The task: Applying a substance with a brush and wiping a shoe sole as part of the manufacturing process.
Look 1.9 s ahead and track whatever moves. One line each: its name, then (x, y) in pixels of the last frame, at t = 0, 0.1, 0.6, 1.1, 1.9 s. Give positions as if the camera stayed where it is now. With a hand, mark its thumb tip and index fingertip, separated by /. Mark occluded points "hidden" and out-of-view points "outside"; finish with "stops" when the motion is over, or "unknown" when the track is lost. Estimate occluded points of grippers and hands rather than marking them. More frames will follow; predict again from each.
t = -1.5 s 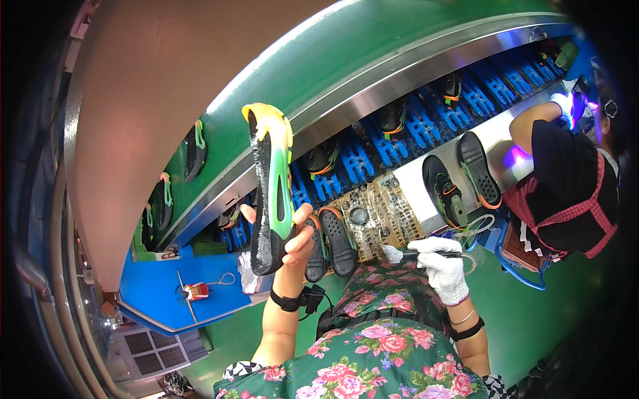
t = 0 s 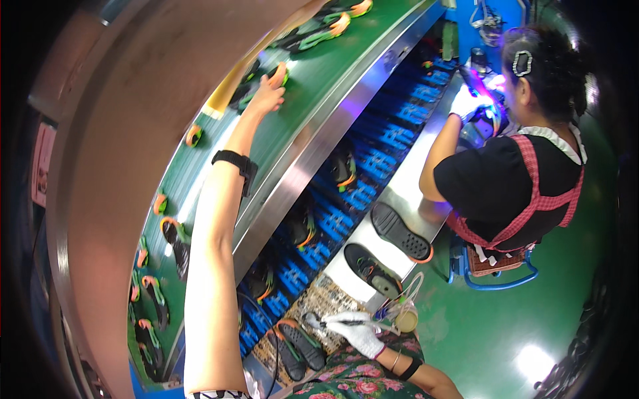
black sole with green and orange trim: (262, 84) (244, 87) hidden hidden hidden
black sole with green and orange trim: (194, 135) (194, 135) (229, 140) (229, 334) (280, 349)
glue brush with tube: (337, 323) (328, 324) (332, 326) (332, 323) (283, 354)
left hand: (285, 88)/(262, 75) (268, 86)/(253, 77) (198, 141)/(214, 135) (235, 328)/(247, 308) (254, 348)/(275, 323)
right hand: (330, 327)/(328, 322) (328, 326)/(324, 321) (321, 332)/(318, 325) (328, 328)/(323, 322) (293, 362)/(283, 357)

